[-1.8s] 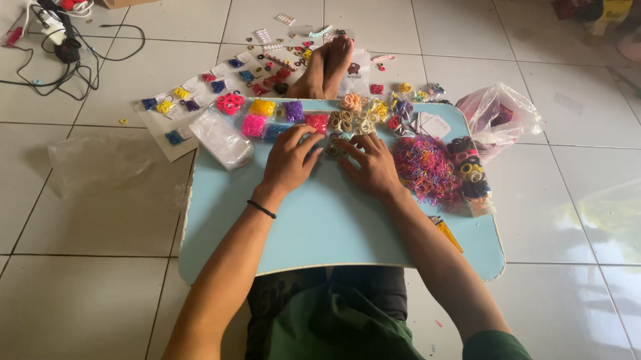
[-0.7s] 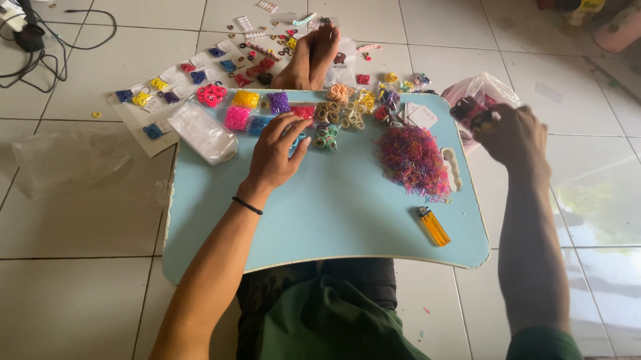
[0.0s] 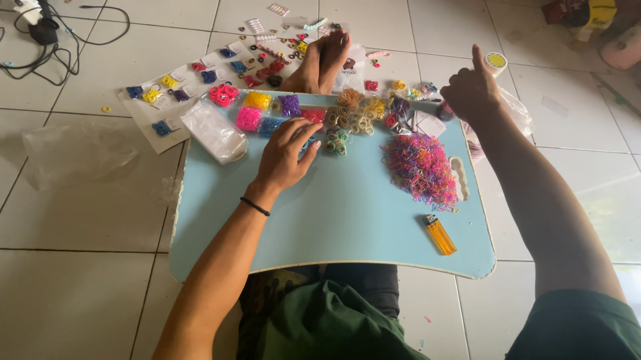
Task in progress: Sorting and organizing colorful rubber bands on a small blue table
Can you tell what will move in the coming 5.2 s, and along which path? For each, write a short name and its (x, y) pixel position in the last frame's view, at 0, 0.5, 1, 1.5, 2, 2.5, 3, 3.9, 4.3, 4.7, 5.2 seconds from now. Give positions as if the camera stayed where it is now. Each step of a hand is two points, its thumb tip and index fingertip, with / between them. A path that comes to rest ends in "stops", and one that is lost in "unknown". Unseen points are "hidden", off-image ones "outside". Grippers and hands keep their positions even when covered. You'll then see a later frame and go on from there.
pile of multicolored rubber bands: (421, 168) (421, 168) (416, 158) (404, 162) (373, 177) (336, 190) (323, 192) (335, 196) stops
orange lighter: (440, 235) (440, 235) (440, 235) (440, 235) (428, 240) (403, 242) stops
left hand: (316, 141)/(320, 125) (318, 140)/(324, 123) (322, 141)/(327, 123) (324, 142)/(328, 124) (323, 141)/(327, 123) (314, 136)/(319, 121) (304, 147)/(310, 138) (331, 152)/(339, 144) (332, 149)/(336, 136) (323, 151)/(333, 137) (323, 144)/(332, 131)
right hand: (451, 107)/(455, 101) (436, 118)/(434, 98) (404, 185)/(425, 134) (397, 181)/(406, 152) (368, 198)/(370, 169) (334, 211)/(327, 184) (322, 223)/(309, 187) (370, 152)/(363, 145) (386, 149)/(383, 140) (419, 142)/(416, 136) (385, 150)/(384, 138)

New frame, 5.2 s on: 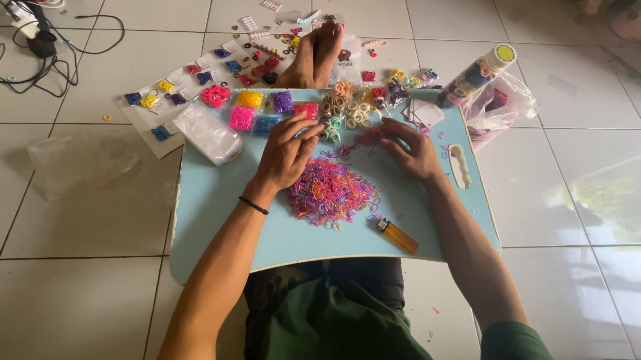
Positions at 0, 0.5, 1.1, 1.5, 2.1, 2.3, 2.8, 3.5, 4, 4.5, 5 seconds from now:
left hand: (315, 140)/(324, 126) (313, 135)/(321, 123) (313, 136)/(321, 122) (312, 136)/(321, 122) (317, 141)/(329, 141) (321, 144)/(333, 134) (315, 143)/(329, 124) stops
right hand: (380, 142)/(379, 130) (361, 159)/(358, 142) (369, 143)/(370, 126) (355, 158)/(353, 135) (344, 182)/(331, 160) (365, 151)/(355, 136) (356, 153)/(358, 134) (365, 149)/(364, 140) (344, 170)/(336, 152) (347, 182)/(332, 159) (427, 142)/(426, 126)

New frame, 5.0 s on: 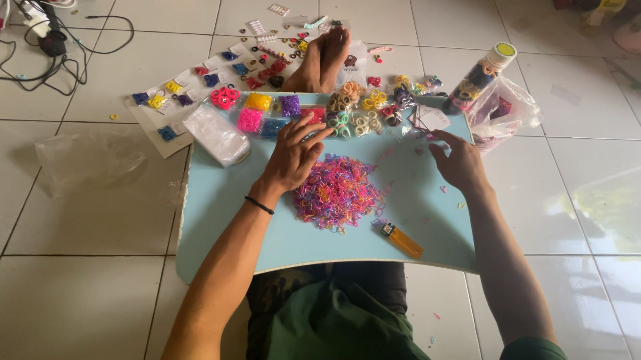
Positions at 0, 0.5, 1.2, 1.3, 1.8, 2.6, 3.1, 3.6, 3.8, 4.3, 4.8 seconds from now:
packet of red and black hair ties: (391, 115) (391, 115) (391, 115) (391, 115) (391, 115) (391, 115) (391, 115) (387, 131) (391, 131) (397, 116) (397, 112)
left hand: (321, 145)/(334, 128) (321, 146)/(333, 129) (320, 145)/(332, 128) (320, 145)/(332, 127) (318, 145)/(331, 128) (315, 140)/(329, 126) (304, 134)/(322, 120) (318, 142)/(313, 156) (318, 142)/(318, 151) (314, 141)/(324, 141) (311, 139)/(326, 136)
right hand: (432, 148)/(431, 132) (428, 145)/(430, 128) (445, 117)/(450, 108) (428, 120)/(438, 108) (428, 123)/(442, 107) (341, 201)/(338, 157) (321, 228)/(310, 165) (370, 144)/(389, 113) (378, 146)/(389, 117) (395, 120)/(397, 103) (397, 165)/(407, 142)

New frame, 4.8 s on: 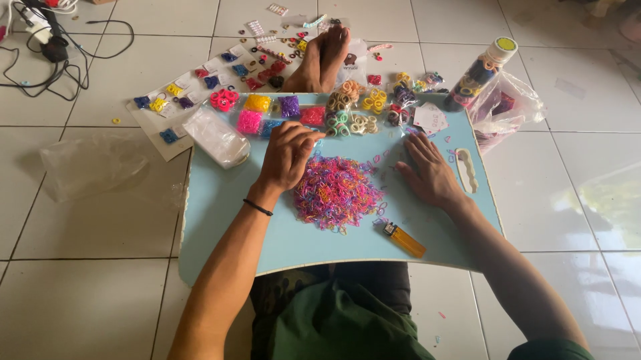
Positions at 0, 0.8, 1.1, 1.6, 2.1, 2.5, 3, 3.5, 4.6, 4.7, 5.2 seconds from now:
small stack of white cards: (430, 119) (430, 119) (430, 119) (430, 119) (423, 127) (421, 129) (429, 112) stops
right hand: (397, 165)/(407, 142) (370, 159)/(373, 131) (367, 188)/(353, 166) (397, 145)/(401, 126) (405, 163)/(403, 147) (407, 142)/(438, 106) (436, 109)/(453, 88) (422, 151)/(434, 138) (404, 167)/(412, 145) (393, 178)/(397, 153) (384, 178)/(385, 151)

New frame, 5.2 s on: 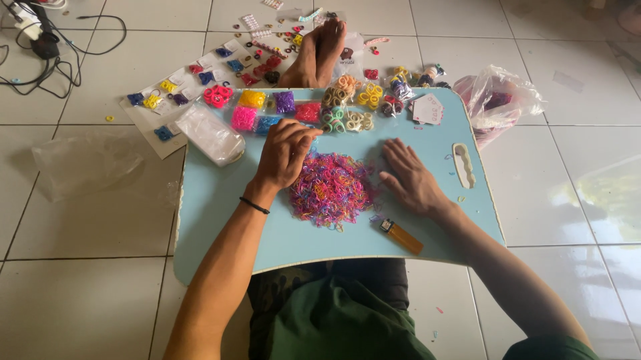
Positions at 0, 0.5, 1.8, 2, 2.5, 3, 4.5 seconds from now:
orange lighter: (402, 236) (402, 236) (439, 286) (443, 291) hidden hidden hidden
right hand: (380, 174)/(382, 147) (355, 184)/(352, 153) (530, 242)/(529, 242) (434, 282)/(435, 274) (392, 258)/(390, 243) (406, 311)/(399, 276) (407, 150)/(412, 126)

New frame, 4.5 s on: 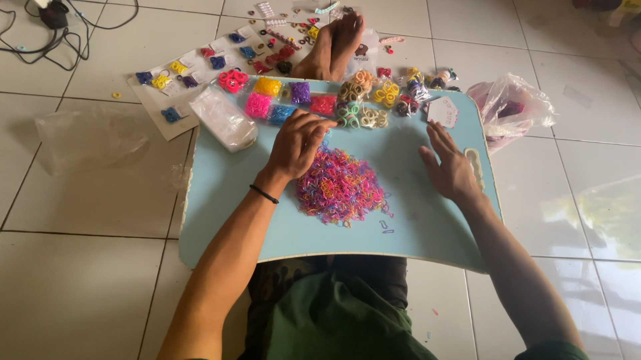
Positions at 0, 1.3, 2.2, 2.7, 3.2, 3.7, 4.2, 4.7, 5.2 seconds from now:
left hand: (322, 129)/(335, 126) (316, 127)/(332, 125) (313, 127)/(331, 125) (316, 127)/(334, 124) (317, 127)/(334, 125) (317, 129)/(335, 125) (324, 171)/(317, 150) (342, 176)/(339, 152) (347, 182)/(347, 156)
right hand: (421, 150)/(428, 127) (344, 164)/(330, 145) (387, 171)/(364, 156) (373, 222)/(392, 181) (327, 210)/(354, 153) (343, 195)/(359, 145) (337, 199)/(359, 147) (337, 202)/(351, 153) (339, 208)/(354, 151)

